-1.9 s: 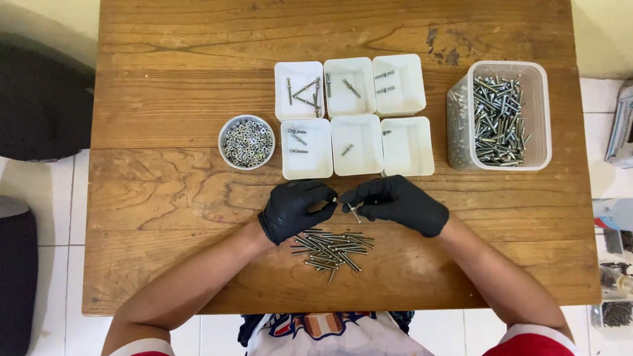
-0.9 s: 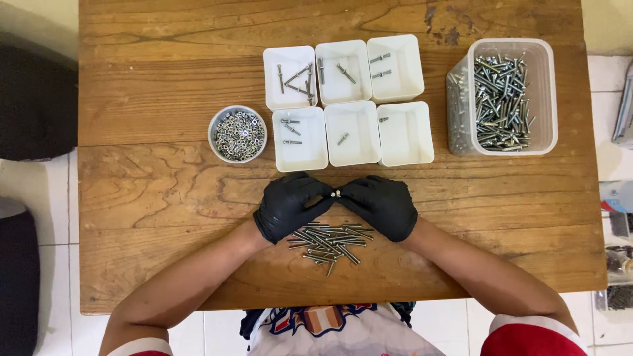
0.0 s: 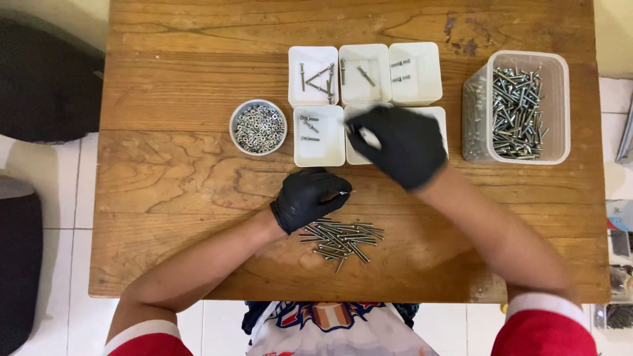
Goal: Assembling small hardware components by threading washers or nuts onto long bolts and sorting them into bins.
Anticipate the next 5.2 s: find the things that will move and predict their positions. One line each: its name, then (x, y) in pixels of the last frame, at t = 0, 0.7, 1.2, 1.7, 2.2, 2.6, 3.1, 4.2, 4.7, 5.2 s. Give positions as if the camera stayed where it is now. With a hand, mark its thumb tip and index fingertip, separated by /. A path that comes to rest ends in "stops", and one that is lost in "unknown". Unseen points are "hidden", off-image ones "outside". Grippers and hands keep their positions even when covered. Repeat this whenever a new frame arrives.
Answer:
long silver bolt: (343, 193) (356, 196) (358, 196) (356, 195) (354, 195) (358, 199) (362, 206) (359, 202) (360, 205) (358, 199)
long bolt with nut: (344, 159) (315, 75) stops
left hand: (346, 195)/(347, 186) (347, 195)/(350, 191) (346, 194)/(350, 191) (345, 199)/(348, 189) (350, 195)/(353, 186) (346, 198)/(352, 191) (349, 205)/(355, 198) (344, 203)/(350, 193) stops
right hand: (347, 135)/(354, 128) (274, 128)/(268, 128) (270, 129)/(269, 132) (325, 175)/(327, 167) (367, 202)/(369, 193) (367, 205)/(369, 195) (372, 205)/(372, 198) (371, 201)/(369, 195) (375, 199)/(368, 189) (380, 214)/(378, 203)

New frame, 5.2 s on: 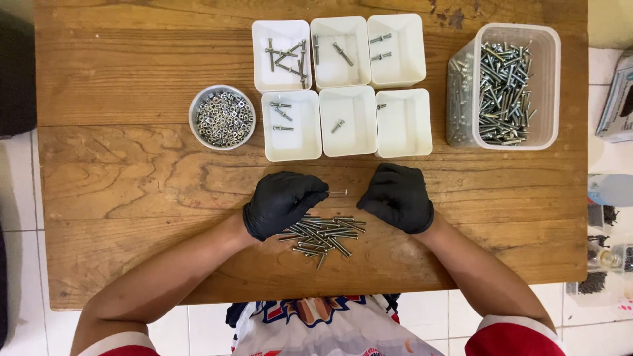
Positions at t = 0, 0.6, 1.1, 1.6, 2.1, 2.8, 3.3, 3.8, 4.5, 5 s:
right hand: (359, 210)/(356, 197) (362, 198)/(357, 194) (355, 193)/(351, 202) (364, 195)/(355, 194) (361, 189)/(350, 196) (360, 190)/(354, 200) (362, 194)/(351, 197) (356, 195)/(346, 188) (357, 191)/(351, 201) (367, 179)/(350, 169)

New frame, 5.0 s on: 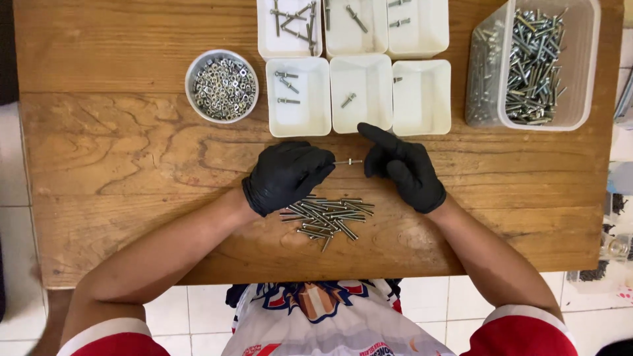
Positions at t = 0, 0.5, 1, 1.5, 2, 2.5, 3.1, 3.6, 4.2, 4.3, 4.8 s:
right hand: (379, 157)/(360, 146) (371, 161)/(357, 171) (371, 160)/(359, 162) (366, 167)/(360, 181) (369, 164)/(356, 162) (367, 165)/(355, 173) (366, 165)/(356, 169) (362, 165)/(355, 169) (362, 167)/(352, 170) (361, 166)/(354, 172) (366, 164)/(351, 151)

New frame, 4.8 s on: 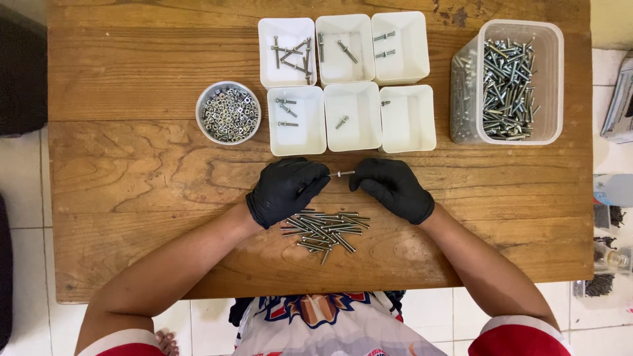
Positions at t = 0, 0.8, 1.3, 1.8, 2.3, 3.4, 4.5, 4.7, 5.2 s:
long silver bolt: (341, 174) (341, 174) (341, 173) (342, 174) (341, 174) (342, 177) (323, 185) stops
medium bolt with nut: (347, 50) (347, 50) (347, 50) (347, 50) (347, 50) (347, 50) (340, 46) (337, 82) (328, 183)
right hand: (358, 178)/(345, 168) (354, 181)/(345, 190) (357, 182)/(348, 178) (355, 181)/(346, 188) (357, 183)/(349, 182) (351, 187)/(349, 190) (340, 41)/(345, 35) (348, 44)/(355, 42) (335, 184)/(338, 172)

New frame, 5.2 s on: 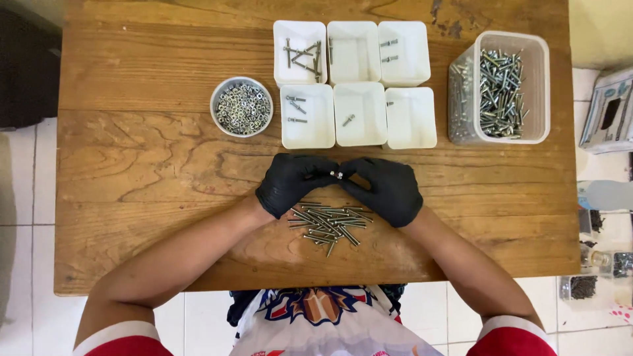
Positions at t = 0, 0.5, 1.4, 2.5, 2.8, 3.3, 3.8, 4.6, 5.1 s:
long bolt with nut: (299, 51) (299, 51) (299, 51) (302, 52) (350, 155) (344, 171) (344, 173) stops
medium bolt with nut: (339, 175) (342, 176) (364, 118) (359, 62) (358, 49) stops
right hand: (345, 177)/(349, 165) (346, 180)/(350, 168) (357, 134)/(367, 117) (313, 68)/(308, 61) (348, 159)/(348, 141) (347, 171)/(344, 158) (346, 173)/(346, 163) (343, 176)/(347, 161) (346, 179)/(342, 170)

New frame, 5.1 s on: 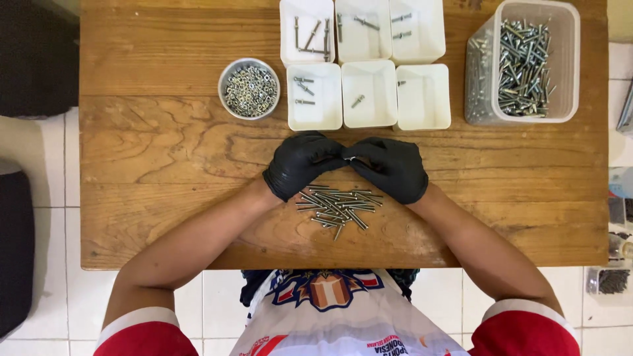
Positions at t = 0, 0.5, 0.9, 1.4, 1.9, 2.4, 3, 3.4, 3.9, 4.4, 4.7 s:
long silver bolt: (346, 148) (349, 139) (305, 40) (295, 28) stops
long bolt with nut: (351, 158) (360, 143) (309, 36) (300, 35) stops
pile of long bolts: (338, 207) (338, 207) (338, 207) (338, 207) (338, 207) (334, 206) (330, 183) (348, 185) stops
left hand: (343, 160)/(341, 153) (346, 160)/(347, 149) (343, 159)/(346, 146) (344, 160)/(346, 149) (348, 158)/(350, 151) (343, 157)/(345, 152) (336, 140)/(337, 138) (332, 136)/(334, 126) (328, 81)/(346, 70) (334, 71)/(341, 70) (334, 69)/(342, 66)
right hand: (352, 160)/(348, 151) (364, 142)/(364, 133) (310, 40)/(310, 32) (334, 80)/(315, 62) (366, 187)/(361, 164) (337, 225)/(328, 187) (334, 200)/(315, 187) (366, 166)/(348, 155) (373, 81)/(366, 52) (371, 61)/(374, 49) (372, 55)/(386, 39)

